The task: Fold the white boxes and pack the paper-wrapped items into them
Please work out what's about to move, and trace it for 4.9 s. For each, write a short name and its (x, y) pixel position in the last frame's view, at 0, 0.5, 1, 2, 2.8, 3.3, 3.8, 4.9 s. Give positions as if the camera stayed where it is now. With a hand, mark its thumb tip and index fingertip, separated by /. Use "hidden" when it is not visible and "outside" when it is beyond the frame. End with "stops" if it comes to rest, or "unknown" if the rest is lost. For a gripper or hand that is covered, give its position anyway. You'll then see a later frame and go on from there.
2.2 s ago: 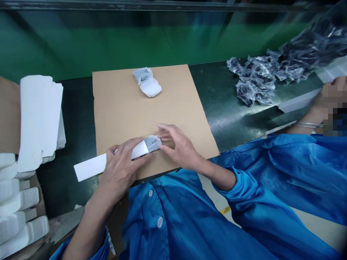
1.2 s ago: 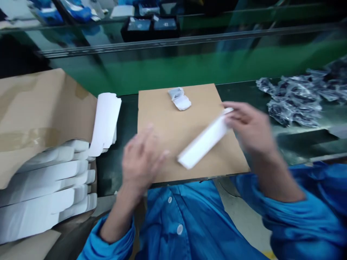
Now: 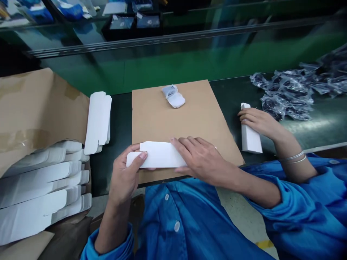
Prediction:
white paper box: (165, 155) (177, 155) (153, 147) (163, 162) (166, 168) (163, 170) (167, 153) (151, 150)
paper-wrapped item: (176, 100) (176, 100) (176, 100) (176, 100) (176, 100) (176, 100) (166, 88) (187, 119)
brown cardboard sheet: (182, 129) (182, 129) (182, 129) (182, 129) (182, 129) (182, 129) (173, 116) (172, 116)
left hand: (146, 151)/(147, 147) (153, 152)/(153, 150) (171, 150)/(142, 130) (172, 159)/(163, 142) (174, 159)/(157, 133) (163, 145)/(149, 131) (151, 137)/(144, 131) (166, 148)/(177, 140)
right hand: (176, 162)/(171, 138) (186, 154)/(175, 145) (164, 173)/(162, 141) (174, 147)/(170, 145) (169, 148)/(161, 148) (161, 139)/(155, 128) (166, 101)/(169, 89) (193, 124)/(187, 117)

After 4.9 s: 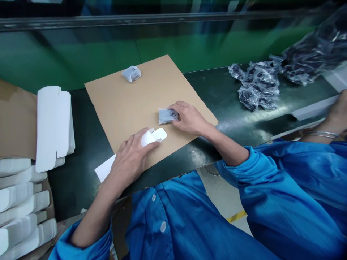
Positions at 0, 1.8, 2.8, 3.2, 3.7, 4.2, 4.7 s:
white paper box: hidden (44, 118) (148, 160) (149, 163) (153, 166) (118, 164) (129, 178)
left hand: (147, 150)/(159, 139) (67, 135)/(47, 122) (120, 166)/(121, 159) (115, 170)/(118, 164) (116, 169)/(122, 165) (137, 154)/(95, 137) (142, 165)/(130, 148)

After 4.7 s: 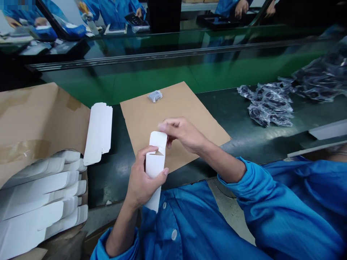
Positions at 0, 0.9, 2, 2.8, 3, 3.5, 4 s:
white paper box: (155, 170) (160, 180) (159, 151) (147, 159) (144, 161) (144, 163) (159, 167)
paper-wrapped item: (155, 95) (155, 95) (166, 119) (181, 157) (175, 152) (174, 153) hidden
left hand: (162, 165)/(155, 149) (169, 171)/(153, 145) (161, 163)/(170, 148) (164, 162)/(175, 166) (165, 162)/(174, 164) (167, 161)/(173, 157) (182, 165)/(190, 161)
right hand: (161, 123)/(162, 134) (159, 168)/(153, 163) (169, 120)/(164, 119) (187, 158)/(179, 150) (179, 157)/(172, 147) (170, 160)/(169, 137) (176, 164)/(178, 143)

